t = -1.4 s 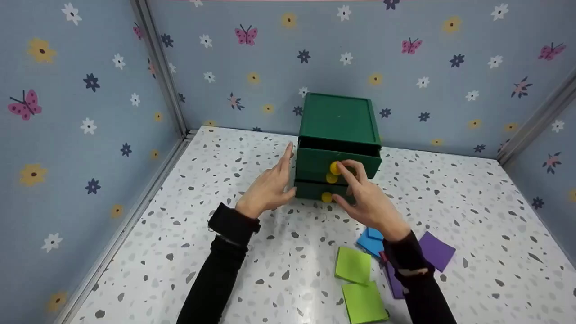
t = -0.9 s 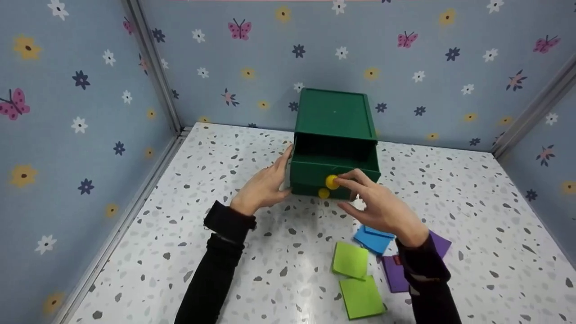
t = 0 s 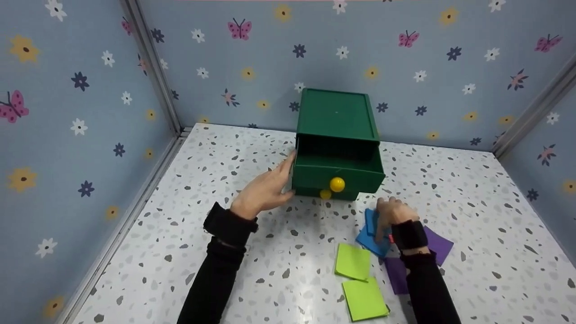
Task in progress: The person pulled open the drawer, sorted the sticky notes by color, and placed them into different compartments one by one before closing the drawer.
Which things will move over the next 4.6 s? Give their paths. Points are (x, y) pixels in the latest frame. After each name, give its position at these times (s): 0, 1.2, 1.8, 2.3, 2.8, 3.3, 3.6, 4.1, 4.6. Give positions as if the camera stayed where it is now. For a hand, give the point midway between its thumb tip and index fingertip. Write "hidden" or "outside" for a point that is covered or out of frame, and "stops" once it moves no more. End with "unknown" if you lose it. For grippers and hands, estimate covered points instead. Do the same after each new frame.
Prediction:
blue sticky note pad: (375, 222) (397, 159) (371, 159) (351, 165) stops
right hand: (371, 222) (390, 166) (361, 165) (352, 173) (370, 163) (376, 197) (367, 221) (363, 230) (362, 234)

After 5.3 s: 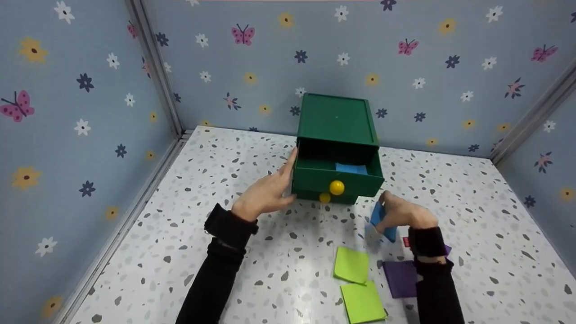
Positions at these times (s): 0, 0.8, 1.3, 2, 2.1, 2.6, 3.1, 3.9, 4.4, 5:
blue sticky note pad: (383, 221) (400, 165) (367, 162) (350, 158) (345, 164) (341, 158) stops
right hand: (368, 212) (390, 171) (363, 168) (346, 164) (342, 164) (348, 169) (372, 179) (342, 200) (328, 188) (327, 176)

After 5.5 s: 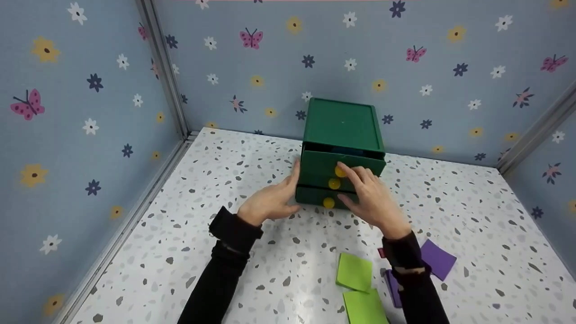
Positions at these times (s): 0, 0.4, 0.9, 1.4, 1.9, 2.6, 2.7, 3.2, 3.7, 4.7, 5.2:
green drawer with yellow knob: (333, 182) (333, 182) (333, 182) (334, 180) (335, 187) (335, 194) stops
lime green sticky note pad: (355, 273) (355, 273) (355, 273) (355, 273) (355, 273) (355, 273) (355, 273) (355, 273) (355, 273) (351, 275) (356, 258)
right hand: (332, 176) (333, 178) (326, 183) (329, 191) (329, 199) (329, 210) (329, 211) (333, 214) (345, 248) (337, 262) (339, 251)

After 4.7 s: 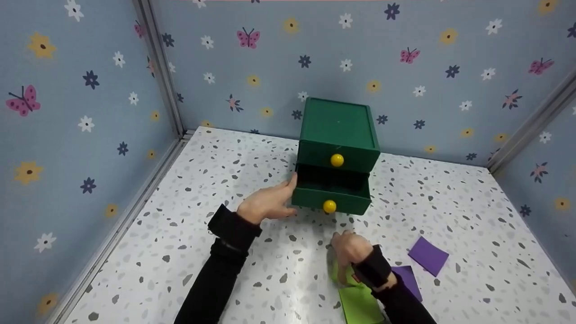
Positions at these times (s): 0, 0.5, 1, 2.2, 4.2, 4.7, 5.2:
lime green sticky note pad: (347, 272) (352, 254) (363, 225) (356, 191) (345, 190) stops
right hand: (333, 259) (335, 248) (352, 220) (344, 193) unknown

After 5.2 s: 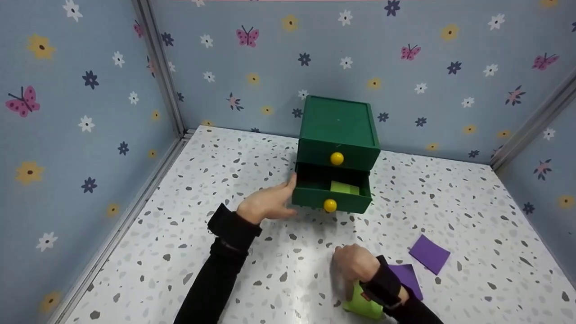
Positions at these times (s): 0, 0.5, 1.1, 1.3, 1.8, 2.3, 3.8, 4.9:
lime green sticky note pad: (362, 302) (352, 285) (340, 269) (337, 268) (336, 223) (346, 197) (341, 193) (324, 179)
right hand: (339, 279) (336, 259) (336, 264) (334, 258) (331, 224) (339, 201) (337, 195) (320, 182)

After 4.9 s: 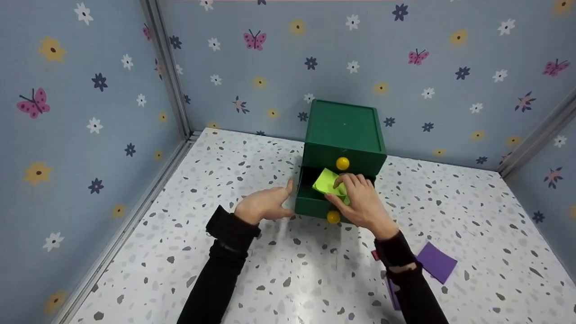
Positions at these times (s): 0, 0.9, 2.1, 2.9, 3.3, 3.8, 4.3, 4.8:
green drawer with yellow knob: (331, 205) (331, 205) (331, 205) (331, 205) (331, 205) (331, 205) (337, 201) (337, 186)
right hand: (325, 187) (342, 189) (334, 237) (333, 237) (333, 237) (333, 236) (330, 224) (330, 209)

